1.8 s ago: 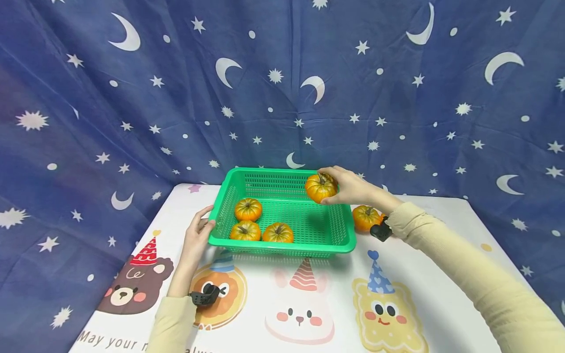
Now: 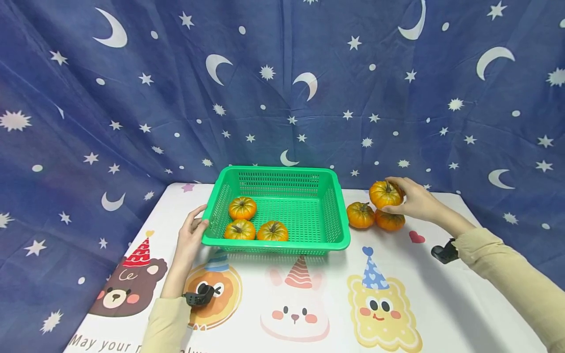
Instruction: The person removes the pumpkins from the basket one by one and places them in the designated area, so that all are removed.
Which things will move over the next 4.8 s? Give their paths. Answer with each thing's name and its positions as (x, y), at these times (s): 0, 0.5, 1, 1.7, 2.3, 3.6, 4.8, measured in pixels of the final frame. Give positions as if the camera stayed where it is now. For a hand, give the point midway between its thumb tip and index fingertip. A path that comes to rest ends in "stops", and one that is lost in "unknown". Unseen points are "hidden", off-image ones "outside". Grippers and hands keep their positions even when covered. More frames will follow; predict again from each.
small orange pumpkin: (386, 195) (404, 199) (416, 204) (420, 210) (419, 216) stops
right hand: (383, 194) (401, 199) (414, 204) (419, 209) (418, 216) (419, 218) (424, 206)

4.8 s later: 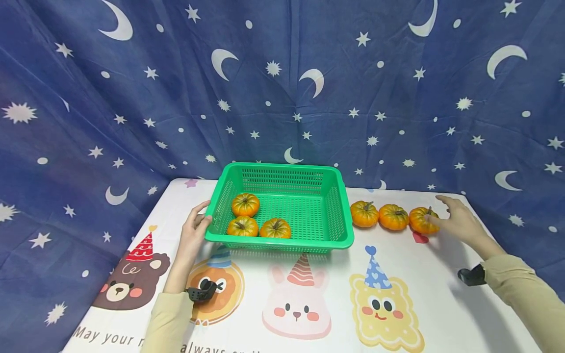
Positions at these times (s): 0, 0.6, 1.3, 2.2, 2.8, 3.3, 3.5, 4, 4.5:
right hand: (429, 207) (412, 193) (385, 182) (347, 184) (326, 190) (309, 199) (303, 203) (293, 214) (285, 225)

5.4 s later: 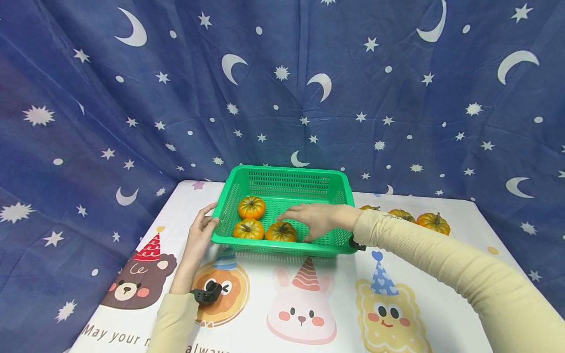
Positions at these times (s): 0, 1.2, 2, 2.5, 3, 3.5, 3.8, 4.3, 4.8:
small orange pumpkin: (281, 233) (281, 234) (284, 228) (294, 219) (315, 206) (338, 201) (349, 203) (365, 208) (375, 217)
right hand: (289, 232) (280, 235) (283, 230) (292, 220) (312, 208) (335, 203) (345, 204) (361, 209) (372, 217)

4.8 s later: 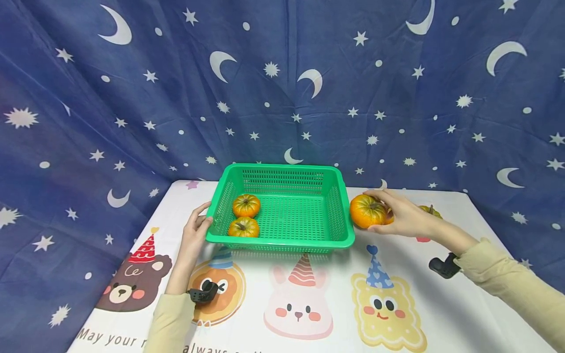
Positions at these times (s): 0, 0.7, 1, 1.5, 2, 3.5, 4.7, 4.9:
small orange pumpkin: (368, 212) (373, 226) (373, 230) (372, 236) stops
right hand: (365, 212) (370, 225) (369, 229) (369, 235) (369, 239) (371, 238) (370, 210) (365, 204)

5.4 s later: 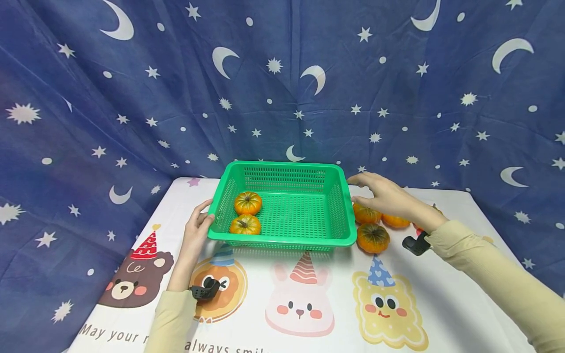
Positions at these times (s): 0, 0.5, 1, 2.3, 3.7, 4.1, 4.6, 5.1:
right hand: (349, 190) (324, 187) (300, 186) (263, 192) (249, 200) stops

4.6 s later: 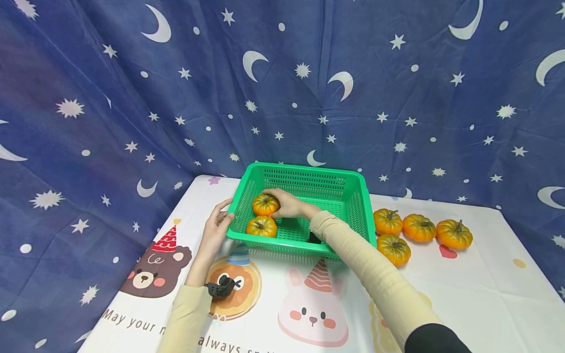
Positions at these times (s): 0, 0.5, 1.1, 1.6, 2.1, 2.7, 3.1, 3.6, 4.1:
small orange pumpkin: (266, 205) (267, 204) (270, 200) (278, 195) (294, 187) (317, 183) (341, 184) (364, 189) (385, 203)
right hand: (266, 204) (266, 205) (269, 200) (277, 194) (293, 188) (315, 182) (338, 184) (362, 189) (382, 203)

